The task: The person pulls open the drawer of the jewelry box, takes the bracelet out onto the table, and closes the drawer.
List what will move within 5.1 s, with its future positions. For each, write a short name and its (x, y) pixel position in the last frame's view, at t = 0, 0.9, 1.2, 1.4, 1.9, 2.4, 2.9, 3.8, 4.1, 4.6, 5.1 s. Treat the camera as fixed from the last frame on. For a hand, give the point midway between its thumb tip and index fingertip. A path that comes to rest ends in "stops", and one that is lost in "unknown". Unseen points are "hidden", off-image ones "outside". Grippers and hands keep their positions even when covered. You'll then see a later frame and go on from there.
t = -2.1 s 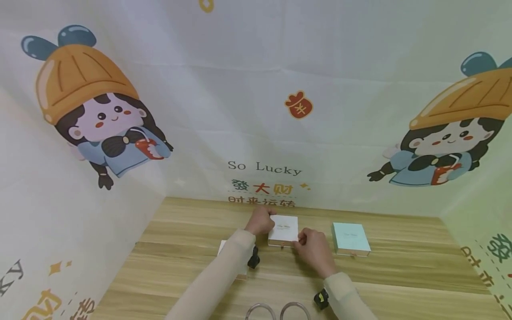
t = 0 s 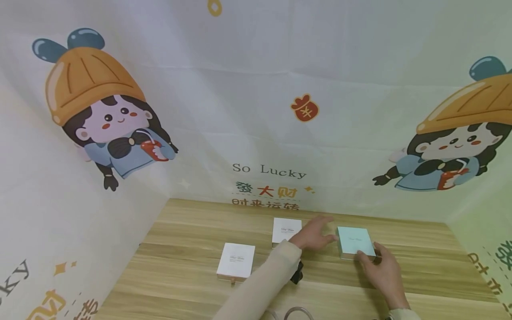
mint green jewelry box: (355, 243) (356, 243) (356, 243) (355, 243) (350, 246) (345, 249) (345, 253) (345, 257) stops
left hand: (324, 222) (331, 228) (331, 229) (329, 230) (325, 238) (321, 245) (320, 256) (323, 260) (322, 258) (330, 245) (337, 247)
right hand: (353, 241) (354, 242) (354, 243) (354, 243) (352, 243) (348, 240) (343, 239) (341, 239) (341, 238) (348, 239) (347, 247)

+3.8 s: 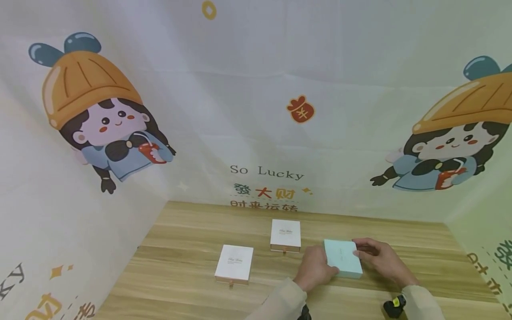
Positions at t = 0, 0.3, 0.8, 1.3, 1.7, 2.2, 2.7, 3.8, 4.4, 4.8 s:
left hand: (321, 262) (320, 259) (329, 246) (335, 248) stops
right hand: (340, 240) (340, 239) (347, 240) (346, 248) (346, 251) (347, 253) (348, 254) (360, 255) (362, 255) (365, 255)

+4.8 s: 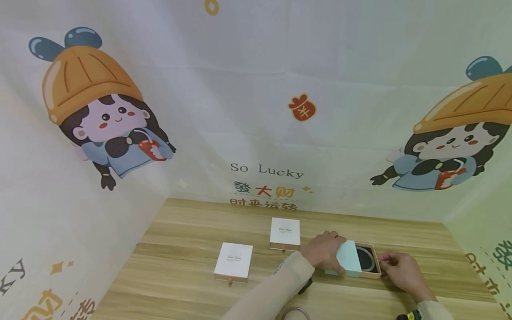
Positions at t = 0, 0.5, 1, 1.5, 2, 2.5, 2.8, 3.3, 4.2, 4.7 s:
right hand: (364, 254) (370, 254) (371, 253) (367, 244) (355, 248) (347, 249) (345, 249) (344, 247) (345, 251) (346, 254)

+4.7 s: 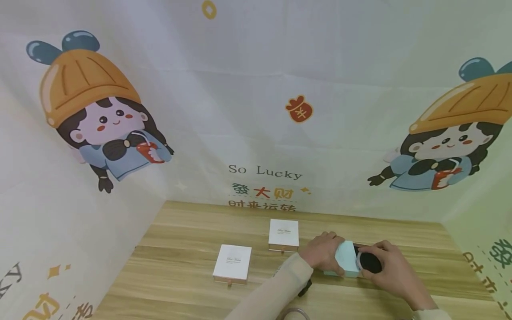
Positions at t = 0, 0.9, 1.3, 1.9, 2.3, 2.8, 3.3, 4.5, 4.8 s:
translucent bangle bracelet: (370, 263) (349, 308) (341, 317) stops
right hand: (345, 254) (326, 295) (319, 305) (316, 310) (319, 304) (335, 268) (364, 244) (371, 254) (369, 256)

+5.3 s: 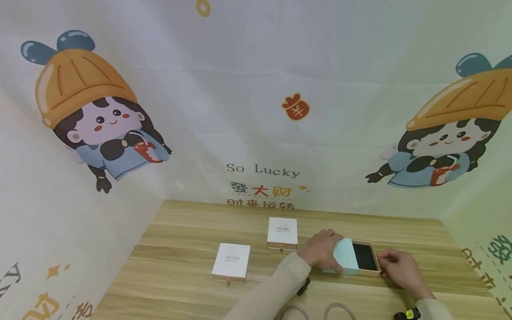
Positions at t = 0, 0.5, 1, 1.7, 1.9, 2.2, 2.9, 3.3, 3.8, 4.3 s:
left hand: (331, 247) (331, 247) (331, 248) (331, 248) (331, 248) (331, 248) (328, 237) (318, 242) (318, 246) (319, 249)
right hand: (363, 252) (359, 251) (355, 251) (343, 250) (342, 250) (342, 250) (345, 239) (340, 231) (337, 236) (341, 242)

